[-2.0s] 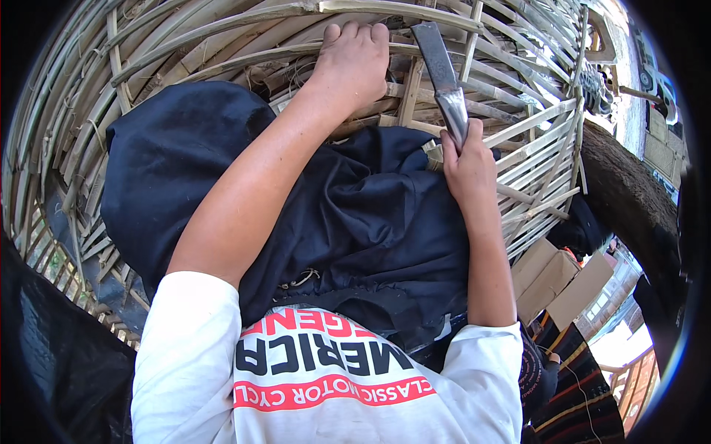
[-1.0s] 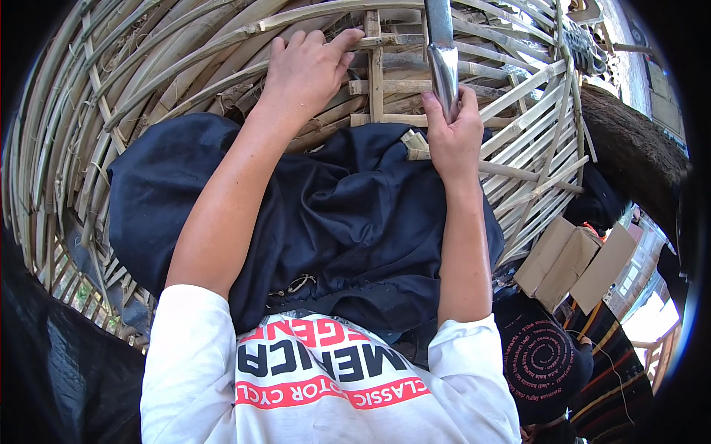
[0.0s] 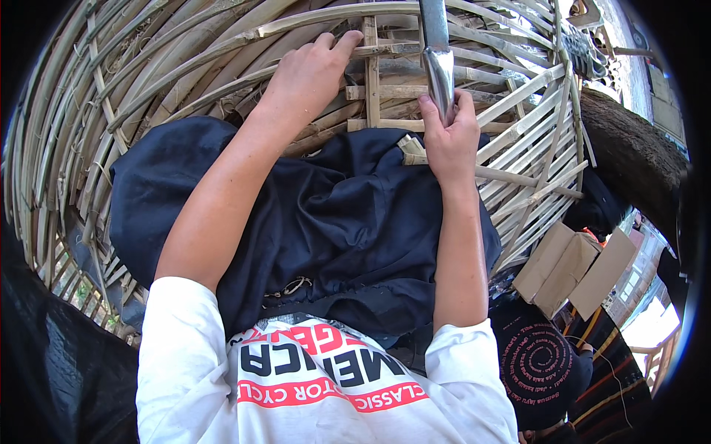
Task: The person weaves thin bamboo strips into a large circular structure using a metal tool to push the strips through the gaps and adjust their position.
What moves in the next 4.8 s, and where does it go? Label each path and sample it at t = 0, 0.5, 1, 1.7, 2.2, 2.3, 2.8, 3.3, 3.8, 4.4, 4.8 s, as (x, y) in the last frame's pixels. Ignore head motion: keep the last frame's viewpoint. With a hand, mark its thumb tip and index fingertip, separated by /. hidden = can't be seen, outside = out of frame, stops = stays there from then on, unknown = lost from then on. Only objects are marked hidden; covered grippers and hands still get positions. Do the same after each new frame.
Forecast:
metal machete knife: (438, 52) (438, 51) (427, 56) (436, 97) (458, 102) (420, 96) (427, 93) (437, 101) (469, 108) (447, 82) (437, 96)
bamboo slat lattice panel: (258, 31) (254, 14) (250, 5) (248, 15) (258, 27) (256, 27) (250, 38) (257, 41) (250, 44) (251, 40) (259, 41)
left hand: (341, 60)/(353, 37) (337, 60)/(361, 36) (341, 60)/(363, 36) (348, 63)/(367, 43) (354, 64)/(375, 42) (350, 60)/(370, 41) (348, 61)/(369, 42) (351, 60)/(371, 43) (354, 62)/(374, 43) (358, 53)/(343, 52) (361, 55)/(338, 60)
right hand: (423, 96)/(440, 96) (424, 95)/(440, 96) (419, 99)/(435, 95) (429, 147)/(450, 121) (441, 149)/(462, 127) (429, 143)/(446, 123) (438, 142)/(455, 116) (438, 154)/(462, 127) (443, 156)/(471, 127) (443, 139)/(466, 119) (437, 145)/(459, 119)

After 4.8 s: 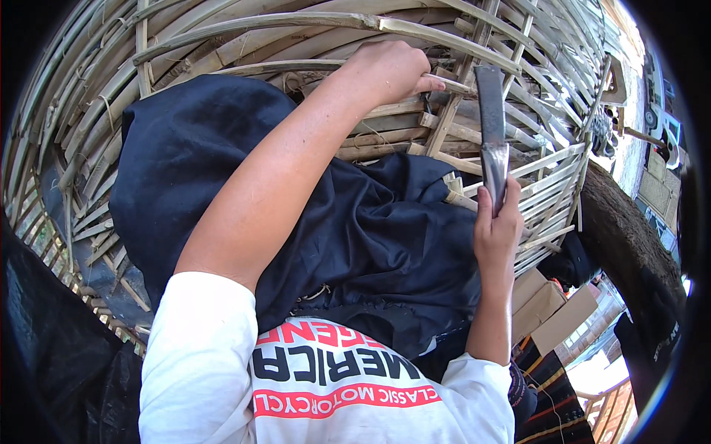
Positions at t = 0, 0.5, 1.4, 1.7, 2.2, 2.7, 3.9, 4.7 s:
metal machete knife: (494, 142) (506, 136) (490, 117) (481, 124) (481, 107) (465, 118) (525, 143) (517, 145)
bamboo slat lattice panel: (344, 19) (346, 15) (323, 23) (337, 23) (309, 39) (306, 46) (327, 23) (316, 29)
left hand: (444, 79)/(414, 72) (447, 85)/(415, 75) (444, 80)/(410, 70) (445, 92)/(408, 80) (441, 82)/(410, 68) (439, 82)/(407, 71) (416, 82)/(405, 73) (414, 84)/(400, 75)
right hand: (481, 184)/(505, 167) (488, 180)/(510, 165) (474, 157)/(498, 143) (473, 169)/(496, 154) (472, 149)/(493, 137) (465, 163)/(486, 146) (485, 179)/(515, 161) (487, 183)/(517, 166)

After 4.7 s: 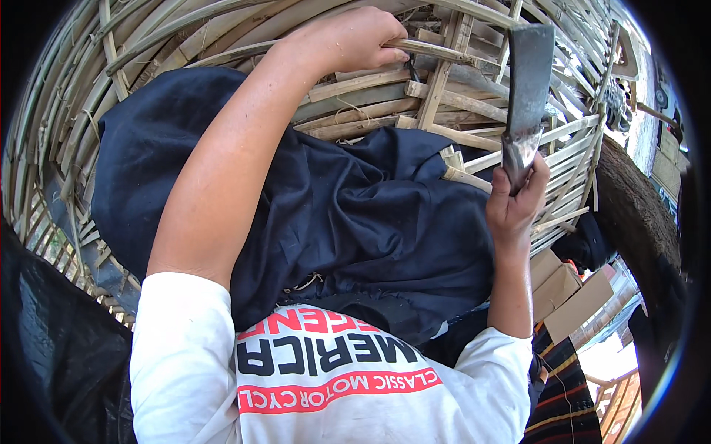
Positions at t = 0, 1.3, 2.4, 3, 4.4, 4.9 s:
metal machete knife: (524, 124) (513, 119) (541, 138) (526, 112) (511, 112) (516, 126)
bamboo slat lattice panel: (289, 11) (281, 30) outside outside hidden hidden
left hand: (402, 59)/(387, 51) (402, 59)/(387, 53) (412, 60)/(401, 49) (419, 59)/(387, 46) outside outside
right hand: (491, 167)/(525, 147) (492, 155)/(521, 142) (503, 153)/(527, 145) (503, 148)/(514, 150) (485, 120)/(487, 126) (492, 126)/(495, 132)

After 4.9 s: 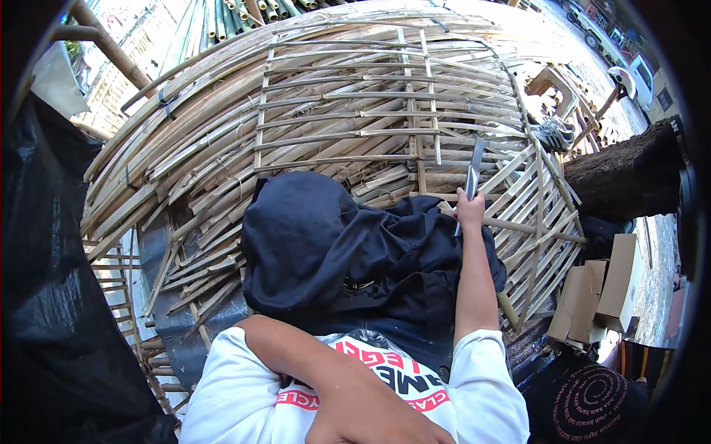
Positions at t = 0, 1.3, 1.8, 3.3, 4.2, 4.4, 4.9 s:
metal machete knife: (472, 180) (456, 147) (453, 147) (323, 186) (275, 199) (369, 161) (406, 108)
bamboo slat lattice panel: (344, 94) (351, 87) (349, 80) (252, 97) (249, 104) (257, 109) (268, 100)
left hand: outside (259, 161)/(242, 165) (239, 149)/(227, 143) (261, 179)/(274, 176) (253, 186)/(243, 189) (229, 195)/(224, 196) (187, 197)/(191, 193)
right hand: (458, 186)/(466, 193) (436, 162)/(446, 159) (429, 163)/(439, 157) (287, 207)/(304, 198) (273, 229)/(278, 213) (351, 189)/(354, 178) (396, 122)/(399, 127)

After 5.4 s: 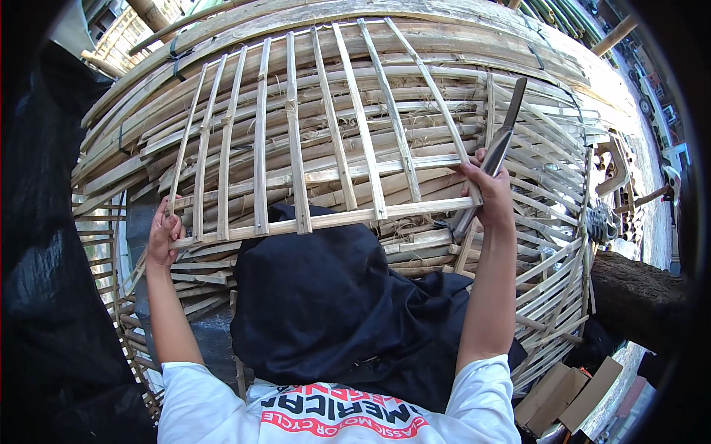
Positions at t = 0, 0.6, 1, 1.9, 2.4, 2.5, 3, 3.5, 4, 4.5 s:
metal machete knife: (501, 139) (563, 200) (546, 252) (491, 222) (504, 221) (496, 212) (494, 209) (500, 210) (504, 215) (519, 231)
bamboo slat lattice panel: (309, 120) (358, 107) (429, 133) (422, 134) (418, 121) (403, 122) (402, 127) (384, 124) (391, 127) (407, 129)
left hand: (171, 213)/(178, 196) (203, 171)/(212, 154) (257, 116)/(264, 118) (411, 264)/(426, 237) (411, 215)/(413, 182) (403, 210)/(406, 178) (427, 237)/(430, 210) (420, 204)/(418, 197) (430, 205)/(425, 197) (444, 208)/(442, 198)
right hand: (463, 165)/(474, 153) (524, 210)/(538, 205) (509, 250)/(523, 249) (462, 237)/(476, 230) (470, 235)/(485, 226) (466, 225)/(480, 216) (471, 227)/(483, 222) (474, 227)/(485, 220) (482, 232)/(492, 229) (493, 240)/(503, 235)

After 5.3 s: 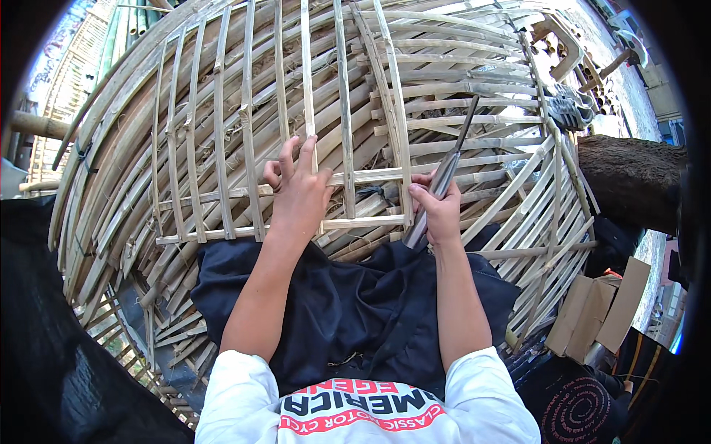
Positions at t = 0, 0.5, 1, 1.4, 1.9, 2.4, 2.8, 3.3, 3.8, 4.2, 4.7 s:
metal machete knife: (450, 164) (443, 160) (443, 157) (443, 160) (445, 159) (441, 158) (440, 158) (440, 157) (431, 159) stops
bamboo slat lattice panel: (267, 117) (270, 119) (265, 123) (270, 123) (267, 128) (270, 129) (268, 130) stops
left hand: (329, 190)/(326, 181) (329, 192)/(330, 176) (333, 190)/(332, 181) (264, 183)/(252, 170) (310, 218)/(291, 222) (303, 223)/(290, 221) (304, 228)/(291, 223) (353, 230)/(334, 214) (351, 223)/(342, 215) (359, 230)/(344, 215) (292, 212)/(278, 209)
right hand: (413, 184)/(428, 175) (411, 188)/(425, 173) (415, 186)/(427, 172) (414, 186)/(426, 172) (414, 188)/(427, 174) (408, 185)/(422, 171) (408, 186)/(421, 172) (406, 186)/(419, 171) (399, 186)/(411, 173) stops

